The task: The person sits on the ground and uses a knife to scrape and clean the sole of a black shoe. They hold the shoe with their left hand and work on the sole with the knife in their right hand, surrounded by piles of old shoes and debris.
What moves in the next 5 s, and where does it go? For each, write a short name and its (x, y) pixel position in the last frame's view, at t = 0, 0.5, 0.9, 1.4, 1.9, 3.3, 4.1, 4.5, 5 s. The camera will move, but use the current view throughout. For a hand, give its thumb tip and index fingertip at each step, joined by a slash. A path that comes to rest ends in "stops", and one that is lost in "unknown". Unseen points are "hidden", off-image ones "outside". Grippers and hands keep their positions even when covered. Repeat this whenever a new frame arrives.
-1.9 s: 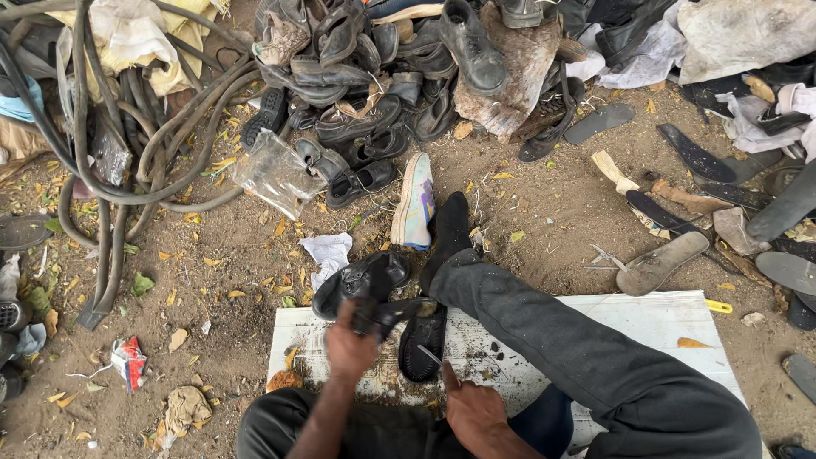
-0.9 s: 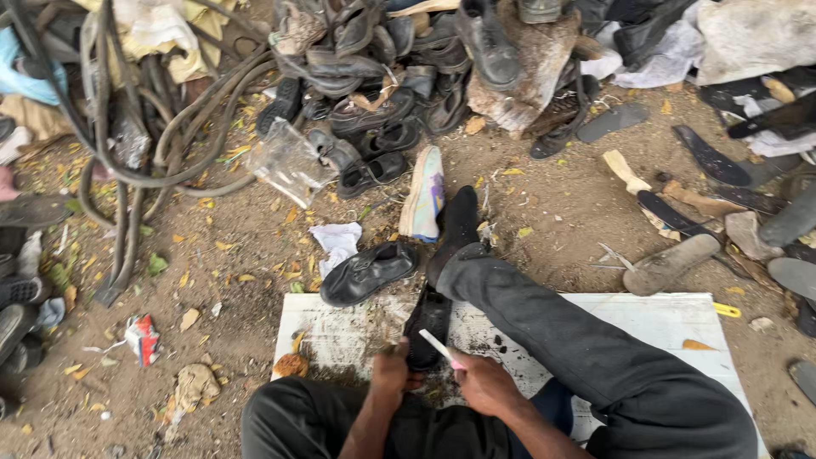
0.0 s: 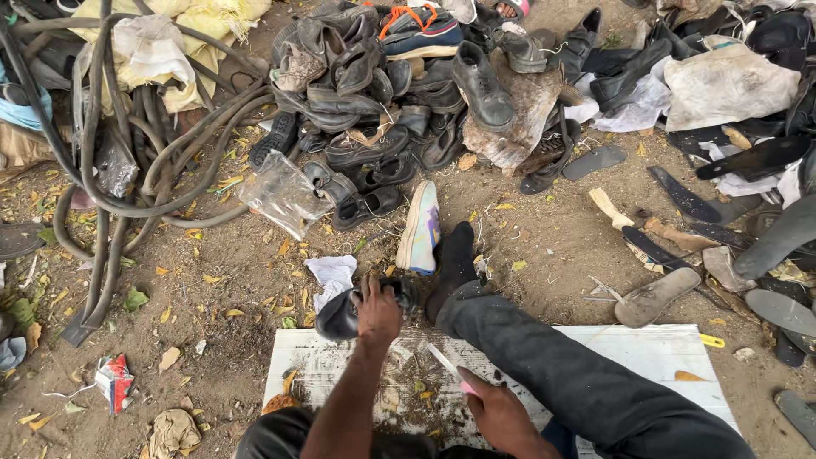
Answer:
pink-handled knife: (455, 374) (448, 368) (443, 390) (461, 385) (429, 374) (423, 382) (412, 401) (405, 414) (456, 403)
black leather shoe: (361, 310) (366, 333) (420, 369) (416, 349) (413, 344) (413, 344) (410, 346) (406, 350) (419, 335)
left hand: (391, 296)/(387, 293) (391, 368)/(370, 360) (409, 410)/(408, 391) (404, 376)/(400, 363) (401, 361)/(403, 353) (400, 356)/(398, 352) (395, 354)/(395, 354) (388, 353)/(389, 351) (429, 363)/(423, 355)
right hand: (466, 396)/(461, 364) (460, 392)/(453, 356) (455, 415)/(449, 375) (474, 412)/(472, 376) (436, 395)/(436, 370) (429, 408)/(431, 377) (410, 413)/(412, 399) (401, 434)/(400, 413) (461, 446)/(455, 430)

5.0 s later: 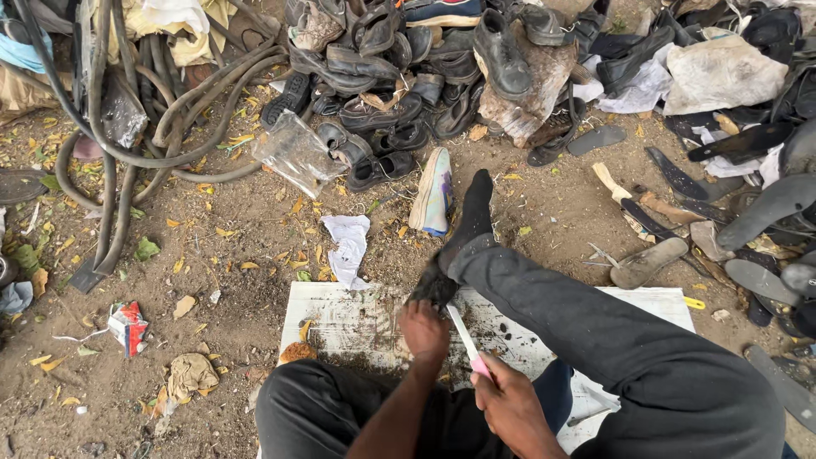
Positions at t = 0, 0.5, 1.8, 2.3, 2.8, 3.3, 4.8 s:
pink-handled knife: (469, 347) (476, 342) (470, 368) (466, 365) (456, 359) (480, 363) hidden
black leather shoe: (432, 288) (446, 287) (456, 304) (457, 300) (456, 298) (426, 308) (408, 329)
left hand: (436, 319)/(431, 312) (450, 309)/(439, 316) (459, 324)/(451, 322) (457, 329)/(450, 325) (464, 331)/(465, 331) (459, 347)/(468, 347) (436, 276)/(432, 285)
right hand: (475, 383)/(468, 371) (481, 353)/(478, 343) (465, 378)/(469, 355) (466, 374)/(466, 371) (454, 366)/(449, 362) (479, 369)/(474, 363) (456, 332)/(452, 321)

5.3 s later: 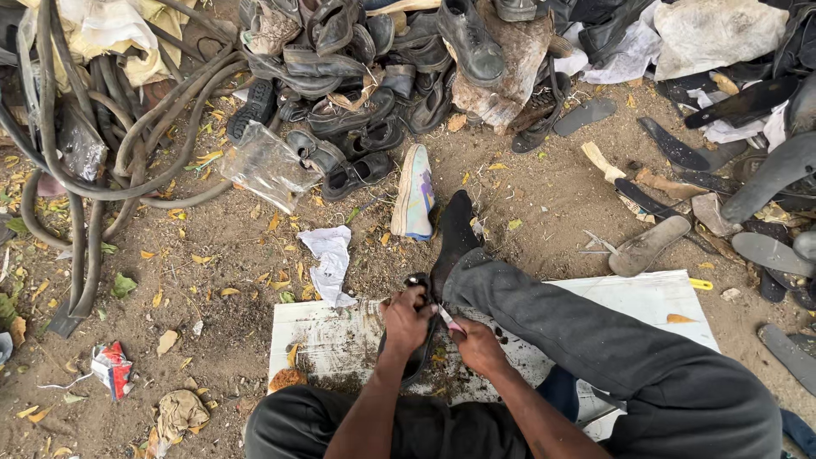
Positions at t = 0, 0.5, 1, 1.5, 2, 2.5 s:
pink-handled knife: (451, 324) (451, 330) (451, 371) (443, 401) (465, 363) (472, 395)
black leather shoe: (414, 334) (418, 319) (417, 320) (422, 321) (423, 303) (429, 311)
left hand: (431, 306)/(423, 294) (425, 296)/(422, 288) (417, 296)/(415, 290) (418, 294)/(414, 280) (446, 319)/(404, 293) (434, 313)/(420, 299)
right hand: (454, 336)/(450, 330) (457, 349)/(460, 335) (449, 381)/(448, 373) (453, 424)/(453, 426) (465, 368)/(465, 364) (476, 408)/(477, 404)

